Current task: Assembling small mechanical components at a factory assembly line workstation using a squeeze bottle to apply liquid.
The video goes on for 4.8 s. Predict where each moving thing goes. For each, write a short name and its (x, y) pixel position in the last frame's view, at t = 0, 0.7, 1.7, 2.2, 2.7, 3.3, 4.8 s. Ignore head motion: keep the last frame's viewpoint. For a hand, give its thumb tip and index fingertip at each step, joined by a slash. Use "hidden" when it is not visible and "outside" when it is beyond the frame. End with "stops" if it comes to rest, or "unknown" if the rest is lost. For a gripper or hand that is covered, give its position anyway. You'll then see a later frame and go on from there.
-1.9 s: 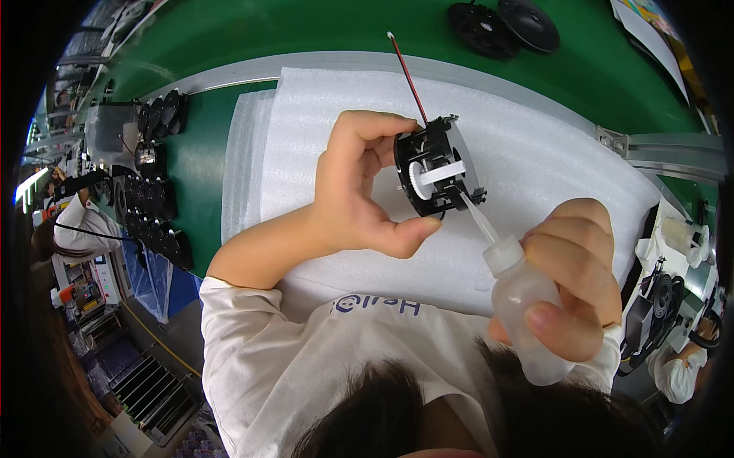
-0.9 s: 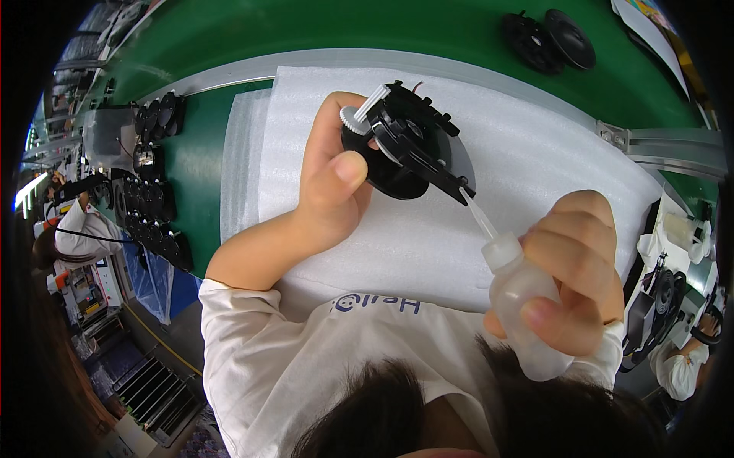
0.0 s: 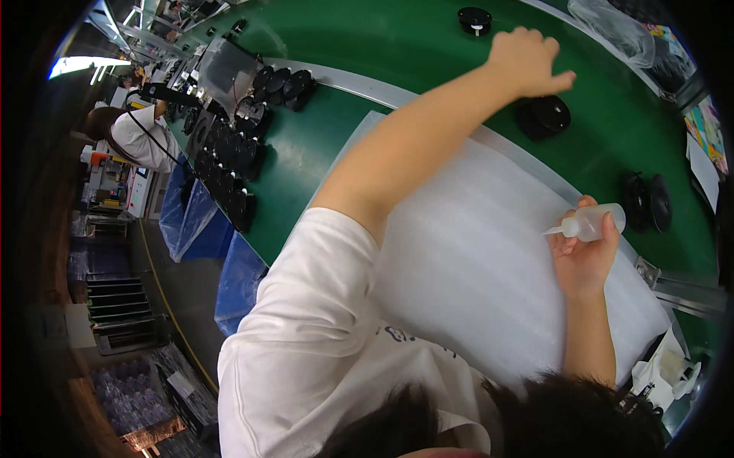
translucent squeeze bottle: (592, 222) (596, 225) (601, 350) (592, 350) (577, 355) (568, 352) (560, 348)
black gear assembly with red wire: (474, 21) (500, 39) (559, 237) (557, 246) (561, 233) (562, 228) (567, 207)
left hand: (569, 85)/(543, 55) (504, 47)/(509, 39) (505, 251)/(529, 240) (508, 273)/(520, 290) (504, 261)/(537, 245) (511, 260)/(546, 202) (523, 228)/(515, 186)
right hand: (613, 213)/(583, 207) (617, 214)/(587, 206) (549, 385)/(626, 335) (546, 369)/(612, 342) (542, 367)/(596, 350) (534, 369)/(588, 356) (532, 357)/(578, 349)

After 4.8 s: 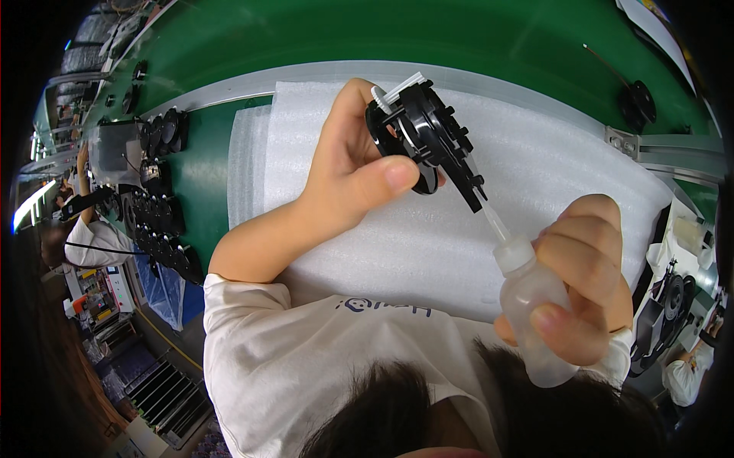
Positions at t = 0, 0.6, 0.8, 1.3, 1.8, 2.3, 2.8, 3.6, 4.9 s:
translucent squeeze bottle: (533, 309) (535, 130) (535, 122) (545, 113) (553, 105) (554, 102) (551, 105) stops
black gear assembly with red wire: (421, 135) (301, 25) (275, 20) (307, 27) stops
left hand: (420, 168)/(400, 113) (381, 45)/(328, 1) (342, 21)/(289, 3) (420, 102)/(408, 98) (423, 99)/(414, 92) (428, 97)/(419, 93) (426, 100)/(416, 93) (419, 101)/(411, 97) unknown
right hand: (504, 321)/(555, 319) (561, 111)/(523, 111) (555, 99)/(516, 104) (572, 88)/(528, 93) (580, 83)/(535, 85) (576, 83)/(534, 84) (576, 83)/(533, 88) stops

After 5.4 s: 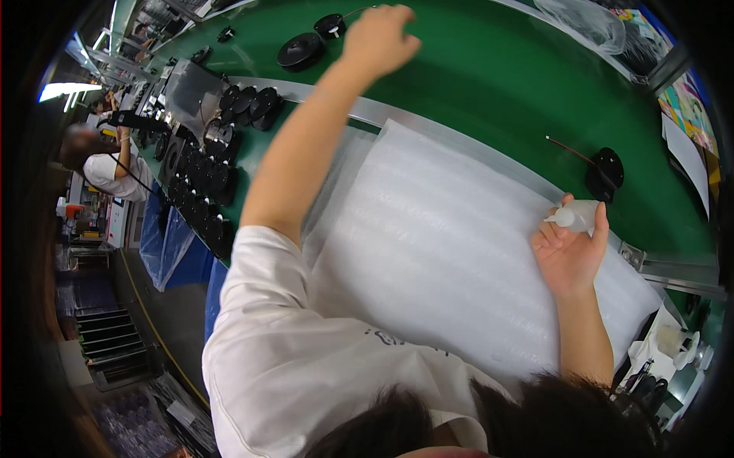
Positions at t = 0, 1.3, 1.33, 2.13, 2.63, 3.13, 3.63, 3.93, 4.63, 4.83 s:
translucent squeeze bottle: (578, 216) (610, 329) (609, 329) (586, 334) (572, 333) (560, 337) (569, 330) (567, 331) (596, 253) (581, 240)
black gear assembly with red wire: (330, 25) (531, 215) (532, 217) (537, 232) (534, 215) (530, 201) (538, 209) (536, 200) (580, 143) (607, 142)
left hand: (410, 41)/(406, 21) (505, 233)/(522, 188) (504, 238)/(522, 191) (508, 244)/(528, 264) (511, 235)/(534, 222) (507, 252)/(521, 167) (512, 260)/(523, 176) (515, 220)/(514, 178) (580, 166)/(559, 124) (610, 169)/(583, 126)
right hand: (600, 204)/(569, 200) (564, 372)/(635, 302) (559, 372)/(630, 303) (542, 352)/(603, 321) (534, 340)/(590, 319) (526, 346)/(580, 332) (530, 335)/(582, 317) (531, 336)/(581, 320) (614, 281)/(591, 232) (606, 245)/(569, 221)

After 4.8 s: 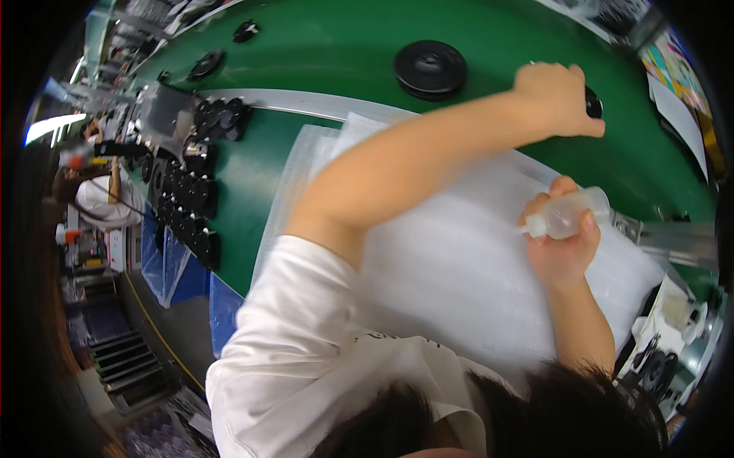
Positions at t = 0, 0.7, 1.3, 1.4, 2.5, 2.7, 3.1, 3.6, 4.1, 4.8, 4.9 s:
translucent squeeze bottle: (568, 214) (576, 190) (576, 190) (579, 190) (556, 323) (555, 327) (548, 340) (536, 345) (542, 339) (551, 335) (560, 315)
black gear assembly with red wire: (586, 105) (600, 137) stops
black gear assembly with red wire: (234, 118) (236, 119) (257, 130) (270, 118) (484, 223) (487, 221) (487, 215) (478, 206) (480, 210) (476, 189) (462, 174)
left hand: (596, 135)/(562, 92) (251, 107)/(221, 106) (281, 119)/(251, 119) (291, 114)/(259, 105) (463, 244)/(483, 243) (466, 240)/(483, 251) (461, 241)/(471, 188) (470, 243)/(476, 173) (473, 263)/(472, 171) (464, 204)/(465, 172) (459, 181)/(457, 154)
right hand: (595, 218)/(554, 194) (599, 177)/(564, 169) (599, 178)/(565, 170) (602, 180)/(568, 171) (516, 340)/(577, 312) (518, 340)/(573, 314) (508, 345)/(561, 328) (506, 342)/(548, 344) (510, 340)/(550, 337) (507, 347)/(559, 316) (513, 348)/(564, 296)

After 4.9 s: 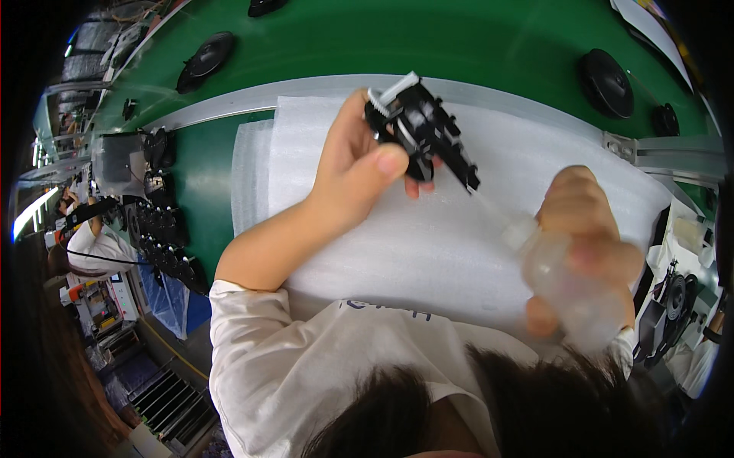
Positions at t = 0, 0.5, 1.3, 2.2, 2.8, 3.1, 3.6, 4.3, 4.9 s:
translucent squeeze bottle: (564, 283) (539, 127) (564, 136) (568, 299) (556, 310) (549, 312) (540, 316) (549, 311) (579, 190)
black gear assembly with red wire: (415, 128) (419, 23) (668, 125) stops
black gear assembly with red wire: (265, 5) (265, 5) outside (463, 177) (461, 162) (457, 159) (444, 168) (446, 151) (327, 30)
left hand: (407, 138)/(407, 105) (452, 18)/(400, 0) outside (439, 224)/(454, 184) (434, 210)/(429, 152) (450, 198)/(447, 164) (449, 229)/(414, 128) (419, 181)/(410, 128) (321, 53)/(290, 27)
right hand: (513, 325)/(567, 261) (557, 109)/(517, 110) (586, 128)/(545, 111) (519, 327)/(590, 286) (517, 324)/(574, 300) (511, 327)/(562, 311) (505, 337)/(557, 320) (508, 321)/(558, 305) (590, 219)/(548, 154)

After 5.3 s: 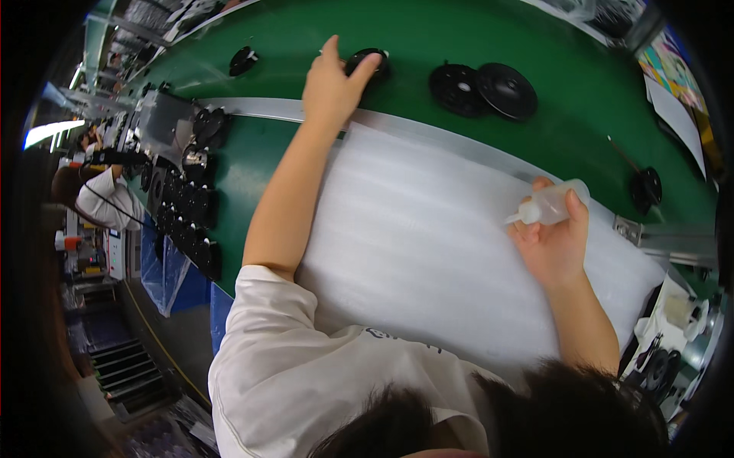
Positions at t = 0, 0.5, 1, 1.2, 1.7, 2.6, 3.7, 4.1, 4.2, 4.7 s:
translucent squeeze bottle: (555, 204) (567, 194) (567, 196) (568, 196) (567, 193) (567, 193) (585, 343) (577, 342) (581, 346) (560, 346)
black gear assembly with red wire: (368, 66) (413, 77) stops
black gear assembly with red wire: (242, 61) (242, 61) (242, 61) (242, 61) (242, 61) (304, 48) (516, 231) (518, 231) (526, 232) (507, 222)
left hand: (380, 62)/(337, 43) (376, 72)/(362, 67) (370, 72)/(359, 68) (369, 73)/(359, 69) (369, 71)/(358, 67) (315, 58)/(305, 39) (468, 250)/(490, 205) (476, 252)/(498, 205) (475, 253)/(497, 205) (475, 240)/(492, 195)
right hand: (575, 191)/(542, 191) (596, 182)/(559, 179) (593, 183)/(555, 180) (593, 182)/(555, 179) (592, 178)/(556, 176) (589, 181)/(555, 181) (529, 380)/(606, 320) (531, 363)/(600, 321) (532, 362)/(596, 325) (519, 361)/(579, 335)

